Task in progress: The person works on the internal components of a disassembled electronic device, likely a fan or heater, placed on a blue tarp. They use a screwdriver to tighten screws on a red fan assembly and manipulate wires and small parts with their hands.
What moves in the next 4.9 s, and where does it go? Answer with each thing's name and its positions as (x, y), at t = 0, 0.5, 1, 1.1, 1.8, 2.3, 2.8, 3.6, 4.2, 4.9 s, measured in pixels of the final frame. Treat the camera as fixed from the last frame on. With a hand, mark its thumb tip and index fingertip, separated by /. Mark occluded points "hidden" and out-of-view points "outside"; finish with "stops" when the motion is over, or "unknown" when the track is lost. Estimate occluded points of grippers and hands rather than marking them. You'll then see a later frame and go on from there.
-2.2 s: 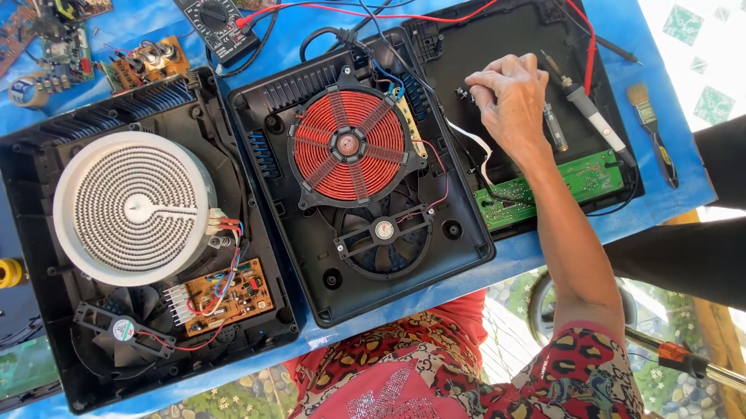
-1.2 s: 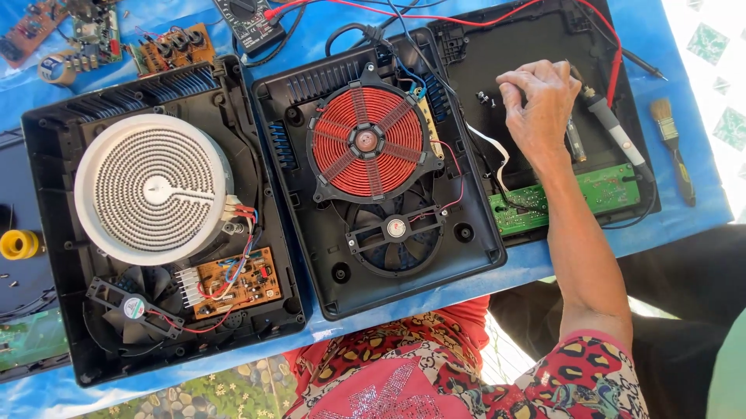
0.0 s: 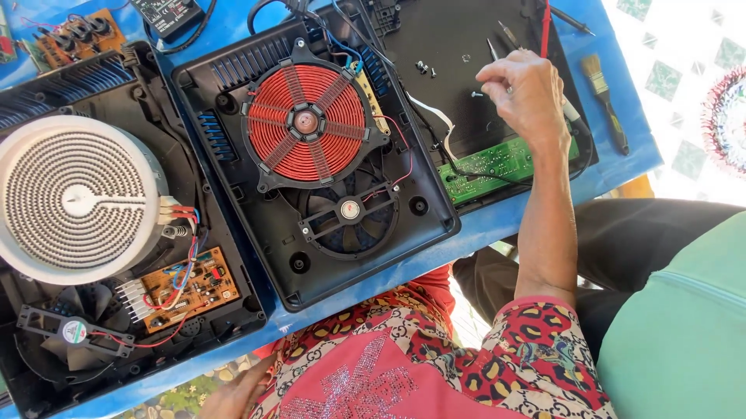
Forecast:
small silver screw: (476, 93) (470, 83) (463, 68) (426, 75) (335, 102) (322, 113) (325, 110) (445, 45) (252, 181) hidden
left hand: (275, 394)/(274, 352) (271, 260)/(262, 233) (278, 195)/(260, 164) (282, 194)/(263, 164) (274, 191)/(266, 166) (268, 199)/(265, 169) (270, 195)/(265, 174) (273, 193)/(261, 165) (268, 192)/(257, 176) (208, 165)/(213, 146)
right hand: (489, 84)/(478, 80) (480, 91)/(477, 92) (474, 52)/(458, 54) (443, 58)/(423, 61) (336, 93)/(335, 94) (324, 103)/(326, 106) (327, 98)/(325, 102) (454, 45)/(451, 36) (262, 182)/(254, 172) (269, 188)/(237, 193)

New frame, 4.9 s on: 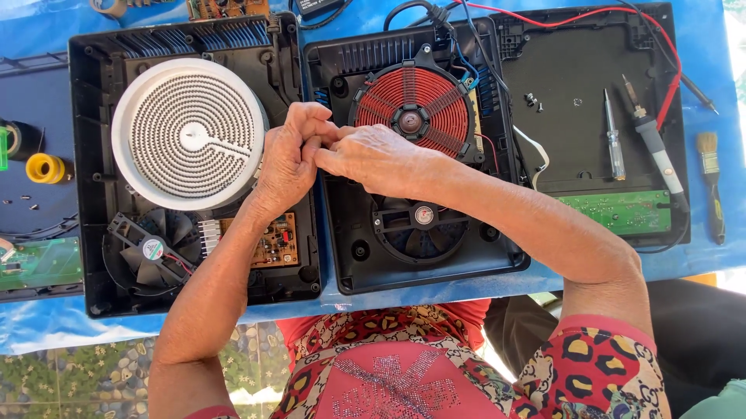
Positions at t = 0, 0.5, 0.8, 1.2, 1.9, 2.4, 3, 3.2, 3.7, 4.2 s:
left hand: (319, 134)/(333, 117) (303, 119)/(318, 104) (300, 117)/(318, 105) (313, 125)/(334, 115) (353, 173)/(348, 150) (351, 176)/(348, 142) (345, 164)/(354, 146) (335, 162)/(351, 149) (333, 164)/(349, 151) (340, 159)/(351, 138)
right hand: (358, 170)/(332, 167) (345, 159)/(334, 162) (356, 164)/(343, 169) (345, 170)/(353, 177) (344, 169)/(358, 172) (342, 166)/(351, 170) (337, 165)/(356, 163) (338, 164)/(354, 162) (347, 173)/(357, 170) (338, 159)/(345, 162)

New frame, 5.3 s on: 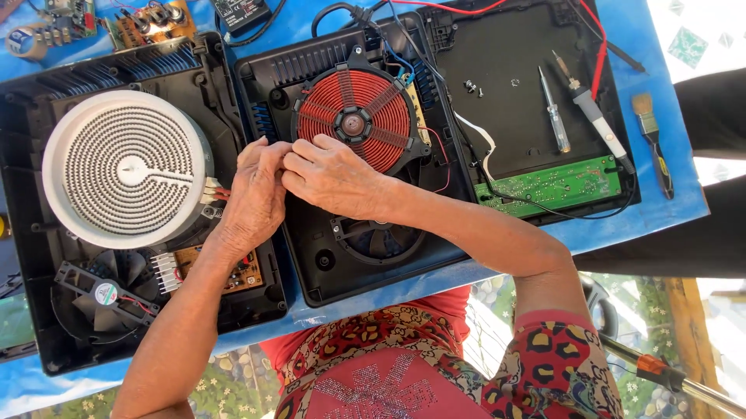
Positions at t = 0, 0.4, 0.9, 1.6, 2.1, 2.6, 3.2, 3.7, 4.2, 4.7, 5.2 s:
small silver screw: hidden hidden hidden hidden hidden hidden hidden hidden (467, 138) (428, 145) hidden
white ribbon cable: (485, 135) (485, 135) (485, 135) (485, 135) (478, 122) (481, 118) (505, 113) (496, 115) (483, 104) stops
left hand: (291, 169)/(290, 151) (277, 170)/(288, 146) (375, 256)/(378, 253) (369, 299)/(379, 283) (370, 297)/(375, 290) (377, 297)/(384, 286) (378, 300)/(384, 289) (383, 300)/(388, 288) (389, 262)/(393, 256) (398, 201)/(413, 173) (402, 201)/(411, 178)
right hand: (283, 174)/(293, 170) (305, 197)/(309, 157) (528, 143)/(508, 139) (486, 156)/(479, 164) (496, 165)/(485, 166) (484, 146)/(481, 153) (493, 157)/(493, 161) (494, 153)/(483, 161) (478, 137)/(475, 140) (434, 146)/(430, 145) (434, 147)/(433, 152)

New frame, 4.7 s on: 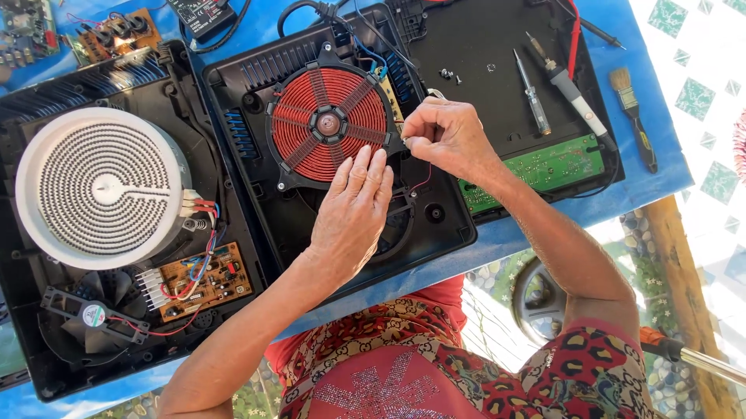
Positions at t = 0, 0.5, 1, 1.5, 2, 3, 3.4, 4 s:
left hand: (379, 198)/(392, 169) (385, 197)/(391, 174) (378, 201)/(386, 174) (379, 164)/(383, 143) (378, 162)/(383, 143) (385, 156)/(386, 141) (385, 155)/(388, 150) (387, 160)/(387, 149)
right hand: (410, 140)/(406, 139) (411, 141)/(410, 146) (412, 142)/(413, 138) (417, 140)/(413, 145) (413, 144)/(411, 146) (405, 142)/(407, 139) (411, 146)/(406, 133) (419, 153)/(415, 141)

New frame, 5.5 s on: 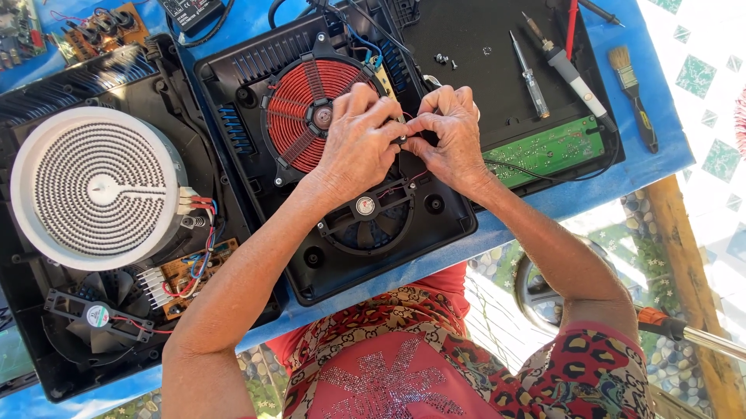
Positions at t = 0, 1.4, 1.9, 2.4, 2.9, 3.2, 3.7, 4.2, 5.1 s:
left hand: (396, 148)/(403, 135) (391, 147)/(392, 122) (391, 143)/(391, 119) (403, 139)/(400, 115) (404, 132)/(400, 115) (410, 134)/(401, 113) (410, 130)/(407, 113) (413, 130)/(415, 100) (412, 127)/(416, 101)
right hand: (398, 139)/(410, 133) (400, 129)/(400, 132) (391, 123)/(413, 142) (409, 129)/(418, 133) (422, 130)/(418, 115) (429, 118)/(423, 118) (441, 118)/(432, 112) (437, 116)/(447, 121) (441, 121)/(435, 114)

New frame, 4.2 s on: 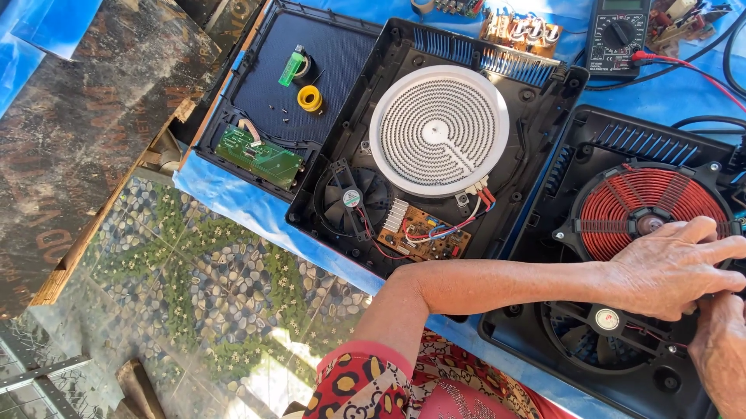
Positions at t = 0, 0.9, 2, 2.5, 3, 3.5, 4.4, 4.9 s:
left hand: (692, 301)/(737, 286) (693, 296)/(735, 286) (694, 293)/(725, 285) (693, 297)/(726, 284) (693, 299)/(728, 284) (694, 303)/(727, 285) (692, 302)/(720, 289) (676, 305)/(710, 291)
right hand: (710, 304)/(717, 317) (716, 313)/(716, 302) unknown

